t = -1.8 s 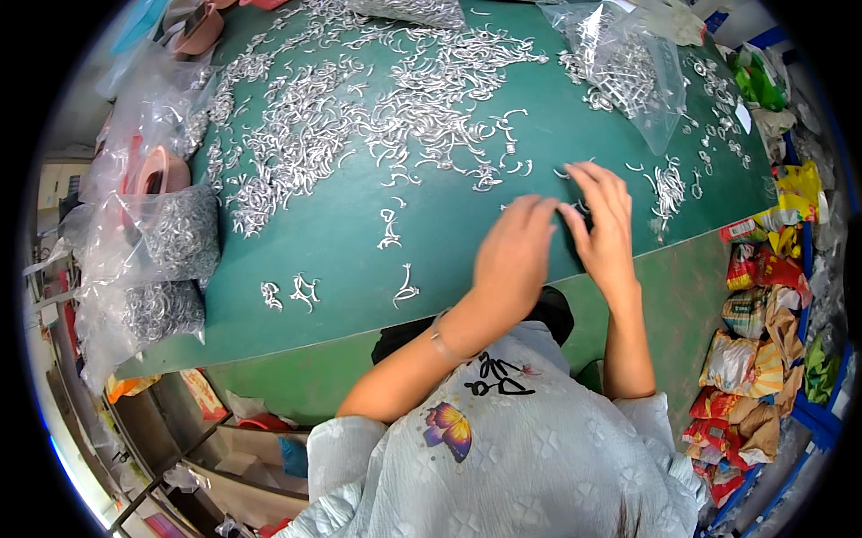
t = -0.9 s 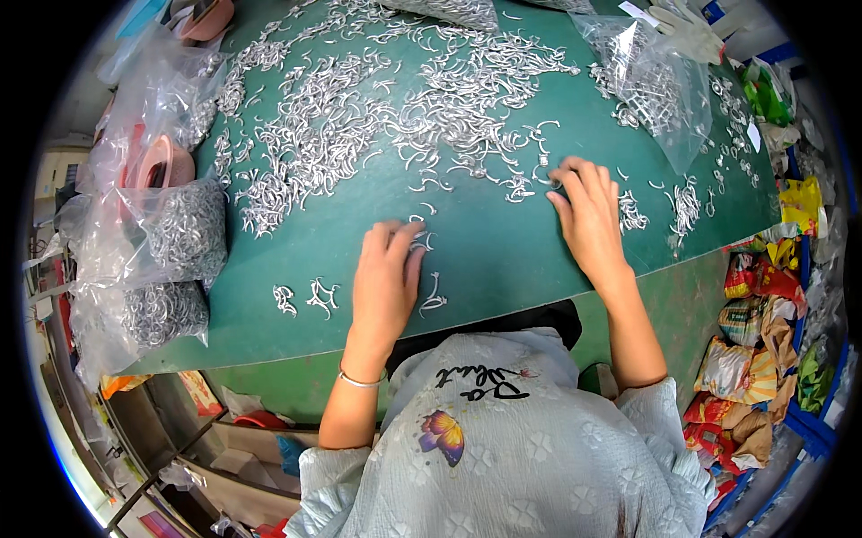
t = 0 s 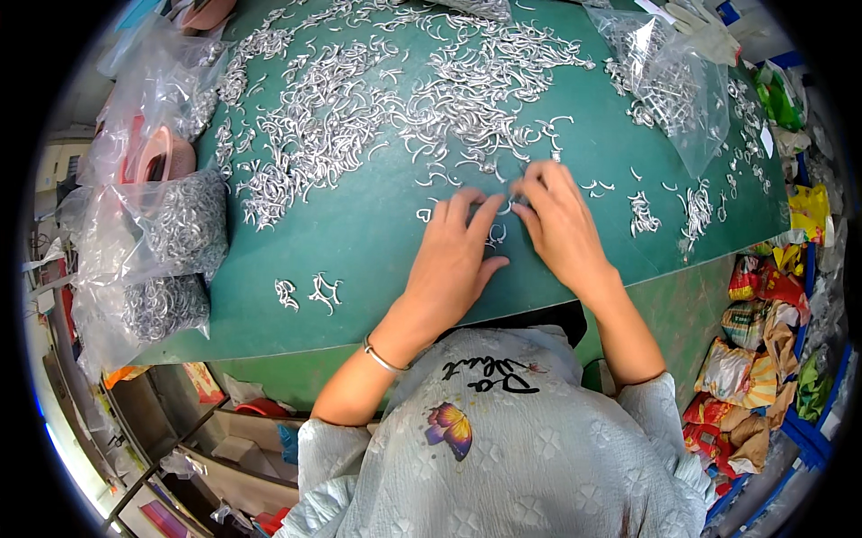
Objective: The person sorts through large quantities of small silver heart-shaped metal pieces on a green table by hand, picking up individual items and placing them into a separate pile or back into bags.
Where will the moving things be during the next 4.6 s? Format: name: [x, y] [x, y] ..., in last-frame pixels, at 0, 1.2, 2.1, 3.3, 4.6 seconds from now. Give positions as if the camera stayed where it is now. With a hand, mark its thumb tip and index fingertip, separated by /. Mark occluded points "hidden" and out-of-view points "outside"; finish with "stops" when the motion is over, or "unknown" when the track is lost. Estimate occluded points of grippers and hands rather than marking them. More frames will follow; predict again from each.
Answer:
small bunch of curved silver pieces: [493, 235] [490, 255] [501, 257] [507, 253] [496, 257]
left hand: [492, 252]/[500, 204] [477, 276]/[481, 232] [499, 273]/[502, 241] [512, 278]/[525, 251] [500, 276]/[516, 252]
right hand: [518, 208]/[518, 184] [551, 248]/[554, 237] [543, 244]/[552, 226] [582, 236]/[591, 225] [639, 234]/[649, 226]

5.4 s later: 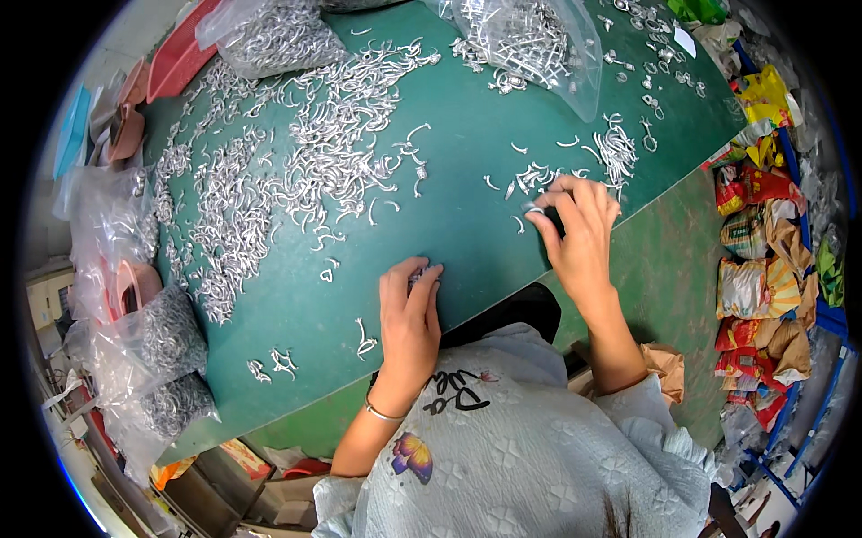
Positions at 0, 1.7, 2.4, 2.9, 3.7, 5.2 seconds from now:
small bunch of curved silver pieces: [416, 276] [448, 272] [321, 318] [295, 337] [294, 332] [305, 293]
few long curved silver pieces: [364, 340] [365, 334] [384, 333] [390, 326] [379, 286] [379, 286]
left hand: [430, 285]/[435, 267] [392, 347]/[362, 320] [411, 352]/[401, 331] [416, 345]/[409, 324] [308, 359]/[277, 346] [336, 351]/[319, 339]
right hand: [531, 215]/[543, 201] [427, 288]/[425, 251] [328, 333]/[323, 318] [321, 334]/[290, 312] [313, 336]/[294, 324] [317, 309]/[302, 299]

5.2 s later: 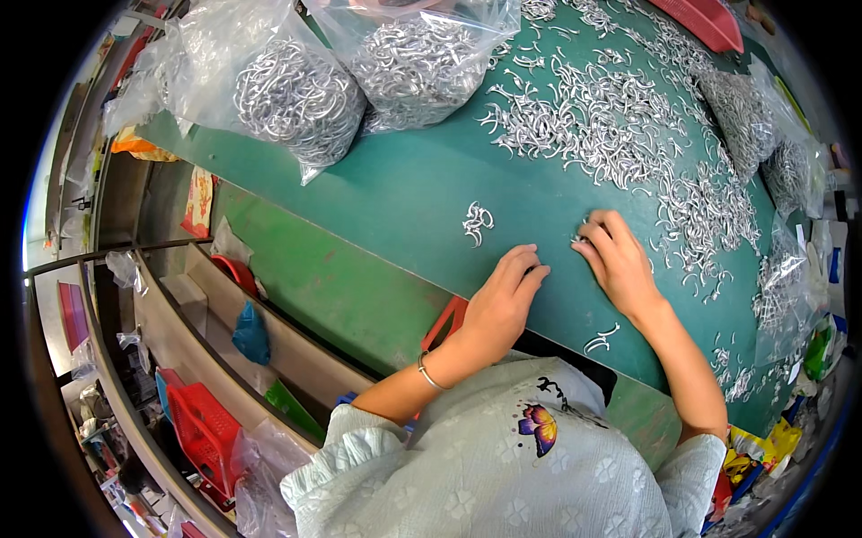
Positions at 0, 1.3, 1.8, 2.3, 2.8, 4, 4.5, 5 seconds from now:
handful of curved silver pieces: [698, 249] [692, 234] [640, 243] [651, 249] [630, 234] [611, 232] stops
left hand: [532, 289]/[544, 269] [581, 287]/[610, 257] [594, 274]/[621, 226] [623, 251]/[642, 237] [602, 192]/[626, 174] [603, 286]/[619, 265] [603, 302]/[619, 280] [604, 316]/[632, 290]
right hand: [569, 251]/[577, 235] [668, 257]/[697, 238] [656, 227]/[654, 212] [654, 272]/[664, 256] [656, 255]/[663, 243] [682, 258]/[692, 254] [682, 277]/[689, 277] [620, 310]/[627, 305]

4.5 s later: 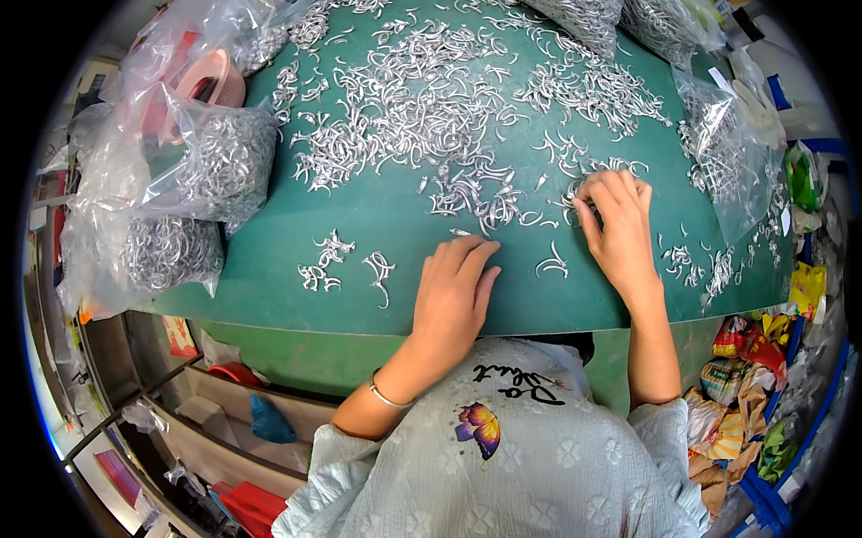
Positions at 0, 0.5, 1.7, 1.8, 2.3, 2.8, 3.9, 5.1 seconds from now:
few long curved silver pieces: [552, 262] [552, 262] [552, 262] [552, 262] [590, 261] hidden hidden hidden
left hand: [492, 274]/[494, 245] [505, 285]/[515, 248] [470, 290]/[482, 268] [470, 289]/[478, 269] [473, 291]/[482, 267] [497, 300]/[499, 269] [457, 282]/[465, 267] [455, 300]/[431, 257]
right hand: [578, 200]/[585, 196] [517, 272]/[519, 265] [573, 241]/[578, 234] [566, 254]/[573, 246] [578, 268]/[588, 260] [539, 253]/[547, 240] [533, 213]/[532, 196] [517, 257]/[521, 248]

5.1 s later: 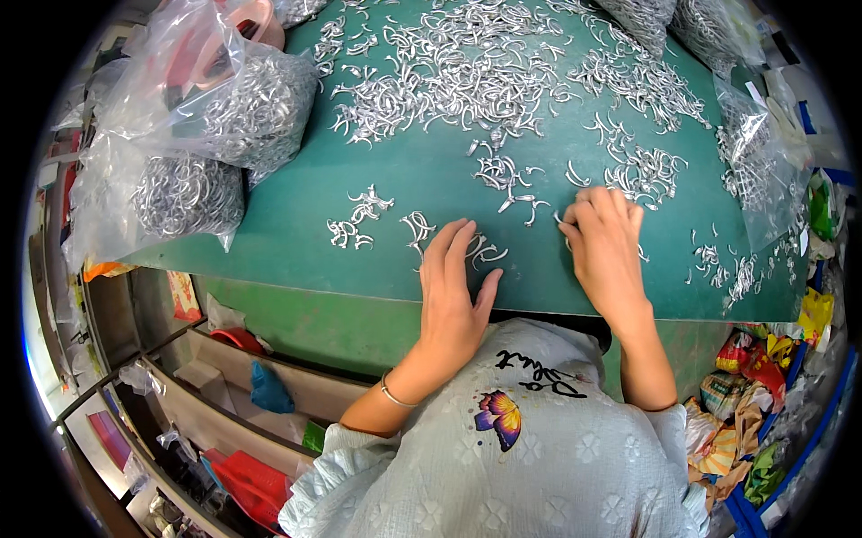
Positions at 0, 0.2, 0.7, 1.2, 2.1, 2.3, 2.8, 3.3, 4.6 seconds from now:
left hand: [490, 272]/[474, 222] [486, 273]/[472, 224] [471, 268]/[481, 235] [465, 261]/[473, 244] [663, 267]/[694, 242] [692, 256]/[711, 230] [690, 286]/[704, 270] [632, 356]/[637, 356] [565, 256]/[580, 230]
right hand: [558, 234]/[564, 226] [523, 270]/[523, 257] [512, 270]/[515, 256] [609, 307]/[622, 301] [707, 271]/[719, 260] [710, 275]/[720, 257] [729, 266]/[735, 259] [673, 271]/[694, 232] [610, 269]/[629, 244]

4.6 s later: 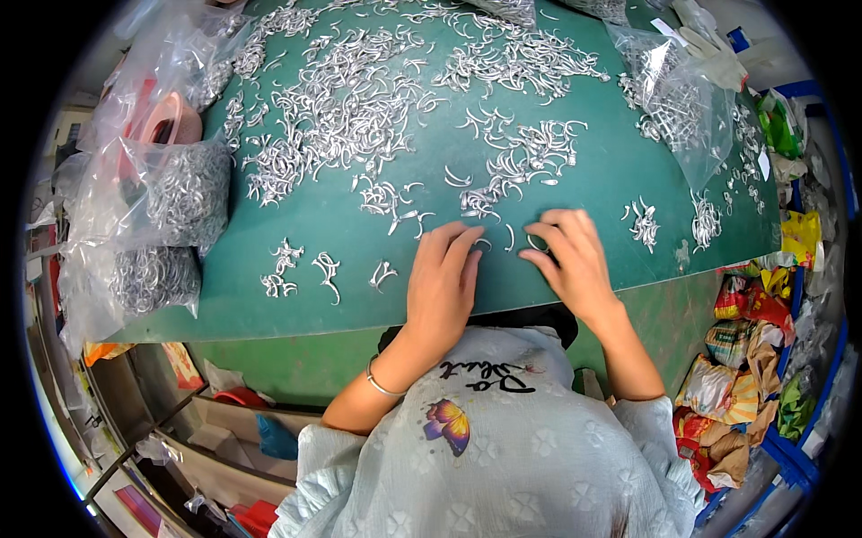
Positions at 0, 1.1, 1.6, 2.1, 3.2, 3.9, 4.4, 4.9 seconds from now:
small silver metal piece: hidden hidden hidden hidden [517, 206] [152, 62] hidden hidden
single curved silver piece: hidden hidden hidden hidden [587, 196] [573, 177] [566, 195] [556, 215]
left hand: [474, 257]/[478, 228] [466, 249]/[470, 229] [469, 249]/[474, 229] [471, 225]/[485, 184] [512, 215]/[520, 195] [156, 60]/[158, 60] [154, 89]/[157, 82] [544, 224]/[561, 180]
right hand: [529, 257]/[538, 226] [570, 243]/[569, 222] [639, 162]/[641, 154] [565, 182]/[574, 140] [580, 205]/[584, 194] [589, 183]/[586, 178] [605, 196]/[597, 189] [558, 220]/[551, 204]

